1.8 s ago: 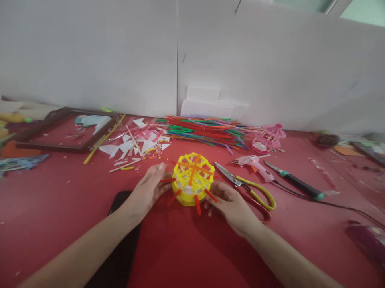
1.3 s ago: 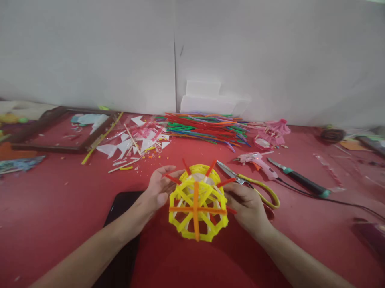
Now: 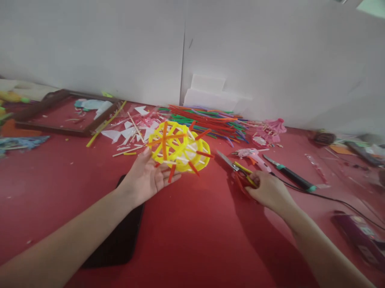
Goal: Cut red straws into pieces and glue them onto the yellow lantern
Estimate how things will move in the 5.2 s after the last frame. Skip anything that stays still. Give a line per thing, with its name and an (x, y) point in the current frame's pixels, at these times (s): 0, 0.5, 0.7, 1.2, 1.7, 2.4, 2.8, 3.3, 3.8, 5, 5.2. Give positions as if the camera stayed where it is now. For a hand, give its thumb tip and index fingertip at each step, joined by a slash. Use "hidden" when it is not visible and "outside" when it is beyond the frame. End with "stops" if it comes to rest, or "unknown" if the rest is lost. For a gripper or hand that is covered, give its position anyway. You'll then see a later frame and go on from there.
yellow lantern with red spokes: (177, 147) (174, 144) (178, 149) (180, 150) (180, 151) (178, 152) (181, 164) (184, 162) hidden (185, 165) (182, 165)
scissors with red and yellow handles: (239, 171) (235, 173) (233, 176) (233, 180) (232, 182) (231, 183) (233, 182) (232, 183) (232, 183) (233, 184) (233, 186)
left hand: (153, 146)/(172, 151) (152, 146)/(156, 148) (161, 149)/(155, 151) (163, 151)/(156, 154) (161, 153)/(157, 152) (161, 154)/(154, 149) (163, 161)/(156, 143) (165, 164)/(158, 143) unknown
right hand: (249, 189)/(252, 186) (230, 180)/(239, 194) (230, 184)/(239, 200) (226, 186)/(241, 203) (221, 190)/(242, 202) (220, 191)/(238, 201) (226, 193)/(240, 203) (224, 194)/(238, 205) (225, 192)/(237, 205) (222, 195)/(240, 206) (223, 192)/(241, 207)

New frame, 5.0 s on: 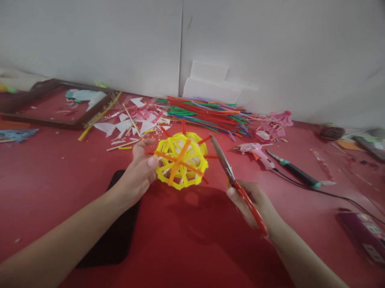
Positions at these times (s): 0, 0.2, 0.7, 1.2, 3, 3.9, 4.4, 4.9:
yellow lantern with red spokes: (182, 160) (179, 160) (178, 160) (189, 188) (175, 161) stops
scissors with red and yellow handles: (233, 180) (233, 182) (234, 183) (242, 170) (240, 178) (235, 184) stops
left hand: (158, 156)/(155, 141) (158, 152)/(152, 138) (158, 151)/(151, 138) (167, 174)/(169, 143) (152, 164)/(157, 132) (155, 163)/(152, 138) stops
right hand: (222, 192)/(240, 203) (223, 189)/(242, 204) (222, 190)/(242, 204) (223, 178)/(225, 187) (225, 191)/(229, 199) (224, 194)/(234, 204) stops

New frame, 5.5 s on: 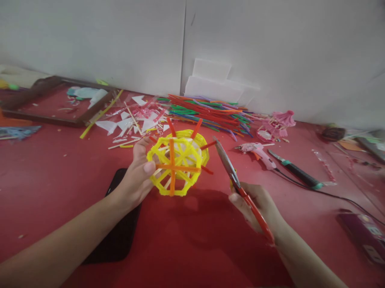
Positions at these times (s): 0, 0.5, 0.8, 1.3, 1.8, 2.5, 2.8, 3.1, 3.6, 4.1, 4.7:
yellow lantern with red spokes: (177, 163) (178, 166) (181, 174) (181, 174) (180, 175) (189, 201) (201, 175) (199, 179) (186, 165) (180, 151) (184, 157)
scissors with red and yellow handles: (237, 185) (238, 179) (239, 181) (241, 183) (241, 185) (235, 174) (242, 170) (244, 172) (239, 172) (234, 180) (234, 181)
left hand: (157, 160)/(153, 138) (160, 161)/(155, 137) (164, 166)/(163, 135) (163, 165)/(161, 135) (163, 165)/(163, 137) (166, 185)/(180, 152) (159, 195)/(200, 174) (169, 189)/(196, 164) (159, 163)/(172, 148) (157, 154)/(159, 139) (159, 158)/(162, 148)
right hand: (226, 195)/(242, 206) (231, 191)/(243, 202) (233, 195)/(244, 204) (232, 198)/(247, 205) (228, 196)/(248, 206) (218, 189)/(231, 199) (223, 183)/(232, 194) (224, 181)/(232, 196) (233, 181)/(230, 195) (230, 188)/(232, 206) (225, 189)/(235, 206)

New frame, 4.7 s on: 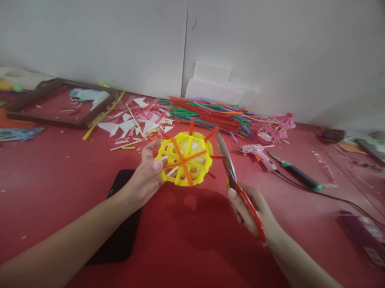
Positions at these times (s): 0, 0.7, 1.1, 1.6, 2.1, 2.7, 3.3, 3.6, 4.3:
yellow lantern with red spokes: (185, 158) (183, 161) (181, 161) (179, 163) (176, 163) (179, 174) stops
left hand: (161, 160)/(164, 149) (159, 157)/(161, 145) (156, 156)/(159, 143) (160, 155)/(154, 138) (161, 153)/(151, 139) (165, 160)/(159, 142) stops
right hand: (226, 191)/(236, 207) (225, 191)/(242, 206) (226, 192)/(243, 206) (226, 193)/(245, 206) (225, 194)/(244, 204) (230, 199)/(246, 208) (229, 201)/(244, 209) (230, 200)/(245, 209) (229, 196)/(246, 208)

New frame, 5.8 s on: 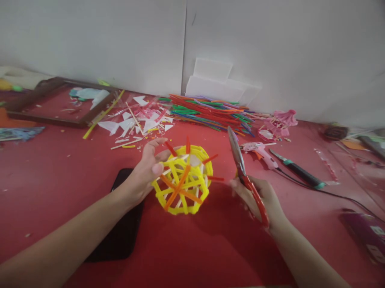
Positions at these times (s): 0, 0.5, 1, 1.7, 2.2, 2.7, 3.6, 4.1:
yellow lantern with red spokes: (183, 180) (194, 191) (196, 188) (191, 179) (189, 174) stops
scissors with red and yellow handles: (243, 174) (239, 173) (241, 175) (242, 181) stops
left hand: (164, 164)/(167, 143) (161, 187)/(183, 153) (172, 190)/(188, 152) (175, 174)/(175, 138) (173, 171)/(170, 136) (171, 170)/(168, 138) (170, 169)/(163, 135) (171, 169)/(164, 136)
right hand: (228, 183)/(235, 194) (220, 187)/(228, 192) (218, 187)/(231, 194) (235, 193)/(239, 200) (235, 193)/(242, 204) (236, 193)/(243, 203) (236, 192)/(246, 203) (239, 192)/(243, 203)

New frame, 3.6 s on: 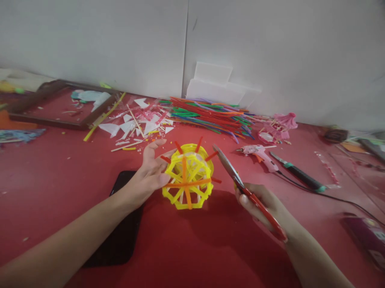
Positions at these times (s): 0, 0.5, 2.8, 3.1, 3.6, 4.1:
yellow lantern with red spokes: (188, 177) (188, 177) (184, 173) (192, 173) (193, 171) (195, 178)
left hand: (170, 173)/(163, 138) (171, 173)/(164, 139) (154, 149)/(163, 137) unknown
right hand: (236, 196)/(246, 207) (239, 195)/(244, 206) (237, 198)/(253, 212) (238, 193)/(249, 211) unknown

